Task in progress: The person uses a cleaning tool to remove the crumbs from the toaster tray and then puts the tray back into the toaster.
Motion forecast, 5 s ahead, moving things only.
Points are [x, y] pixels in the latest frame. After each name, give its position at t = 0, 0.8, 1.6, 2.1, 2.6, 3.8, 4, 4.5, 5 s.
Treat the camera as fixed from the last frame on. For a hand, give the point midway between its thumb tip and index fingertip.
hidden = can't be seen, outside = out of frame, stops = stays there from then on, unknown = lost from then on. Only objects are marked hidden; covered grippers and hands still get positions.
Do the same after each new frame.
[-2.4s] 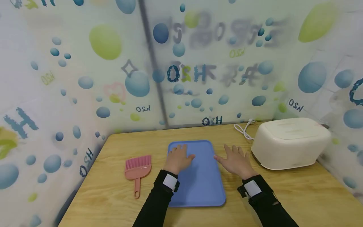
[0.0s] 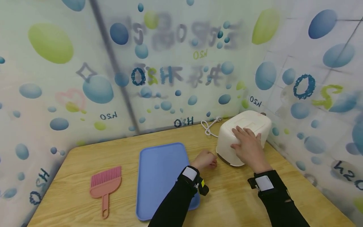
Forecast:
metal crumb tray: [223, 160] [223, 160] [224, 162] [226, 163] [223, 165] [223, 165] [223, 165] [222, 165] [220, 168]
left hand: [222, 159] [226, 157] [227, 159] [228, 159] [220, 163] [219, 162] [219, 162] [218, 163] [212, 166]

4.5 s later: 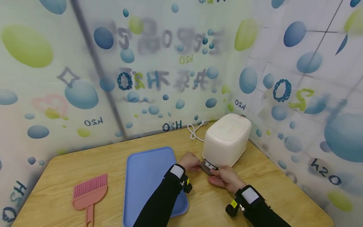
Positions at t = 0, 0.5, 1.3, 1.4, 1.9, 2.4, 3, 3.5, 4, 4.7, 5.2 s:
metal crumb tray: [208, 167] [206, 169] [201, 172] [200, 172] [194, 172] [182, 166] [159, 156] [147, 158] [148, 157] [149, 156] [154, 154]
left hand: [206, 165] [201, 168] [191, 173] [189, 174] [181, 174] [171, 172] [156, 169] [145, 171] [146, 171] [149, 169] [160, 168]
right hand: [216, 171] [212, 176] [200, 185] [197, 186] [188, 187] [180, 182] [170, 167] [160, 167] [160, 168] [162, 164] [168, 158]

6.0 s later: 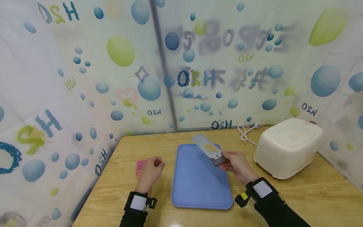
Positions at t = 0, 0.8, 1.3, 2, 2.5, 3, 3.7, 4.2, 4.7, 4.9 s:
metal crumb tray: [209, 149] [210, 151] [211, 152] [211, 153] [210, 153] [210, 154] [210, 154] [210, 155] stops
pink hand brush: [141, 170] [141, 170] [151, 171] [153, 170] [151, 170] [151, 168] [153, 160] [156, 152] [161, 149] [163, 146]
left hand: [168, 163] [148, 170] [151, 177] [154, 178] [158, 179] [158, 178] [153, 168] [156, 156] [161, 151] [163, 149]

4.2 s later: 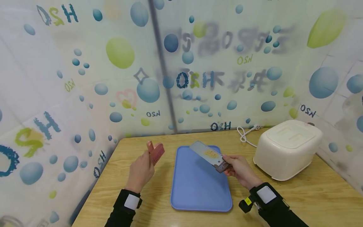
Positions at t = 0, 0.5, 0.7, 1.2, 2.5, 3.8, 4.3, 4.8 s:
metal crumb tray: [209, 156] [209, 158] [209, 159] [207, 162] [206, 165] [214, 170] stops
pink hand brush: [155, 154] [160, 151] [162, 149] [167, 144] [186, 147] [202, 155] stops
left hand: [155, 157] [160, 153] [162, 150] [166, 144] [186, 144] [201, 150] stops
right hand: [227, 157] [227, 158] [227, 159] [225, 160] [222, 162] stops

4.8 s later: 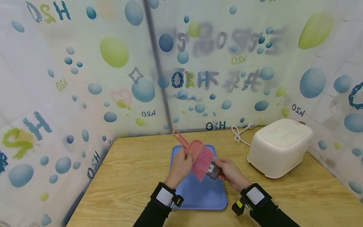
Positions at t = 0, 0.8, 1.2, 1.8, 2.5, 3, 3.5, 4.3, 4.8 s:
pink hand brush: [198, 156] [194, 156] [192, 156] [189, 156] [186, 155] [184, 155] [183, 155] [180, 155] [178, 155]
left hand: [196, 151] [193, 151] [190, 152] [187, 152] [184, 152] [181, 151] [180, 152] [178, 152] [177, 153]

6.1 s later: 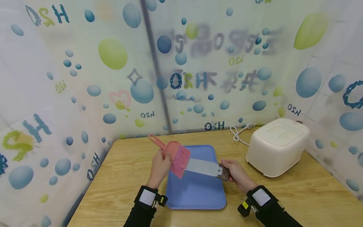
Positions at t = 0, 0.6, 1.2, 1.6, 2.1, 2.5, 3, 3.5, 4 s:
metal crumb tray: [207, 168] [208, 168] [208, 167] [208, 168] [206, 169] [205, 169] [208, 171] [214, 173] [215, 173]
pink hand brush: [175, 156] [174, 155] [173, 154] [173, 154] [177, 151] [181, 150] [194, 152] [201, 157] [202, 158]
left hand: [173, 153] [172, 153] [171, 152] [170, 152] [174, 149] [178, 149] [191, 150] [199, 154] [200, 156]

